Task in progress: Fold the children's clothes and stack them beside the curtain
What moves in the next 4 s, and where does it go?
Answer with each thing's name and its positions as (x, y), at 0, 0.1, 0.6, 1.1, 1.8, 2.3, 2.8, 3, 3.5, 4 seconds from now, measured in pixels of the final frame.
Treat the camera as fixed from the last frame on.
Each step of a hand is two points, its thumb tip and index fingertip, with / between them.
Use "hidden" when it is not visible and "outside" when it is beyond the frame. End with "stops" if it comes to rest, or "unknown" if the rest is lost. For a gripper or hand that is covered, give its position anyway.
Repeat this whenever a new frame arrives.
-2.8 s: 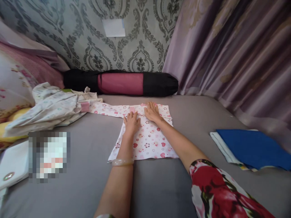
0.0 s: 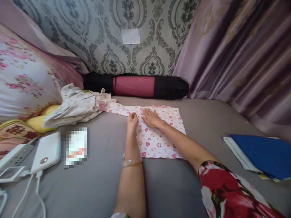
left hand: (136, 115)/(137, 113) (134, 116)/(135, 113) (122, 118)/(119, 115) (106, 122)/(106, 119) (109, 114)/(111, 113) (106, 113)/(109, 111) unknown
right hand: (142, 117)/(143, 111) (140, 116)/(142, 109) (130, 110)/(130, 111) (113, 117)/(113, 114) (138, 111)/(134, 113) (141, 112)/(138, 111) (137, 113)/(137, 108) (133, 112)/(137, 107) (141, 105)/(141, 105) (166, 105)/(157, 109)

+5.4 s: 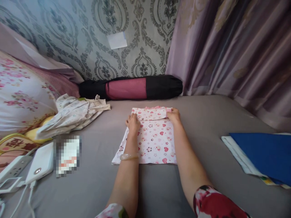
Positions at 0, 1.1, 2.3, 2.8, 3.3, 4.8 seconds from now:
left hand: (138, 119)/(139, 117) (146, 115)/(144, 111) (140, 128)/(138, 120) (136, 137)/(136, 128) (145, 163)/(151, 150) (116, 152)/(124, 146)

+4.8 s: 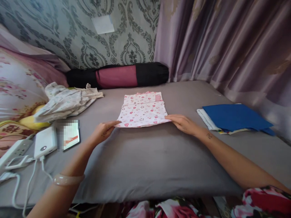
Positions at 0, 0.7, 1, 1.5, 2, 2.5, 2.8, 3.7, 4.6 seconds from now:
white and pink patterned children's shirt: (143, 110) (145, 121) (144, 115) (145, 110) (144, 108) stops
left hand: (115, 126)/(121, 123) (115, 140)/(122, 138) (119, 121)/(119, 124) (121, 105)/(122, 106) (123, 100)/(123, 101) (124, 101)/(123, 103) (123, 104)/(122, 109) (129, 112)/(127, 109) (139, 107)/(137, 103)
right hand: (172, 121)/(164, 120) (180, 134)/(170, 135) (172, 118)/(170, 121) (166, 102)/(166, 104) (164, 98)/(164, 98) (163, 99)/(165, 100) (164, 100)/(166, 102) (164, 107)/(165, 105) (143, 107)/(143, 102)

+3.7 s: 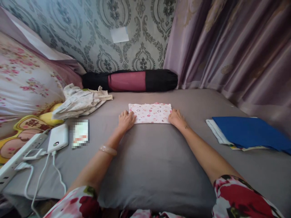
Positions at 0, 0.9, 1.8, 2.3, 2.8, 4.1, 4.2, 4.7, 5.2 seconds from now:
left hand: (136, 116)/(133, 113) (146, 112)/(144, 108) (138, 109)/(133, 107) (142, 110)/(139, 107) (144, 109)/(141, 105) (151, 114)/(151, 110) (149, 114)/(149, 110) (135, 111)/(137, 108) (132, 111)/(133, 107)
right hand: (171, 114)/(172, 112) (150, 112)/(150, 107) (163, 109)/(166, 105) (160, 110)/(162, 105) (158, 108)/(160, 103) (154, 112)/(154, 107) (154, 112)/(154, 107) (145, 110)/(147, 106) (143, 110)/(144, 106)

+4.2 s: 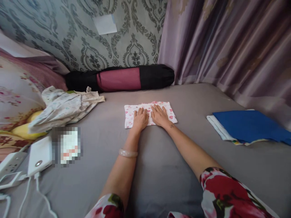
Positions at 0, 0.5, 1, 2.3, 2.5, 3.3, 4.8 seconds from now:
left hand: (147, 114)/(146, 110) (132, 113)/(133, 109) (128, 113)/(129, 109) (120, 113)/(122, 110) (119, 113)/(121, 110) (118, 114)/(120, 109) (136, 114)/(138, 110)
right hand: (152, 112)/(151, 107) (142, 111)/(144, 106) (140, 111)/(141, 106) (129, 113)/(131, 107) (129, 113)/(131, 108) (124, 114)/(124, 108) (138, 113)/(138, 108)

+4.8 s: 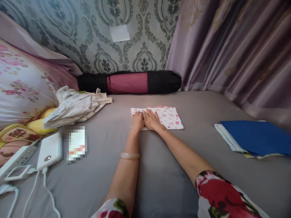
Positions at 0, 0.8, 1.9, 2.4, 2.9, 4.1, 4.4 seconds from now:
left hand: (142, 118)/(144, 114) (149, 118)/(148, 114) (148, 117)/(145, 112) (147, 117)/(145, 113) (146, 117)/(143, 112) (142, 113)/(140, 110) (142, 113)/(141, 110)
right hand: (144, 117)/(144, 112) (153, 117)/(153, 111) (163, 113)/(165, 108) (165, 113)/(167, 109) (168, 112)/(172, 108) (173, 112)/(170, 111) (172, 112)/(170, 111)

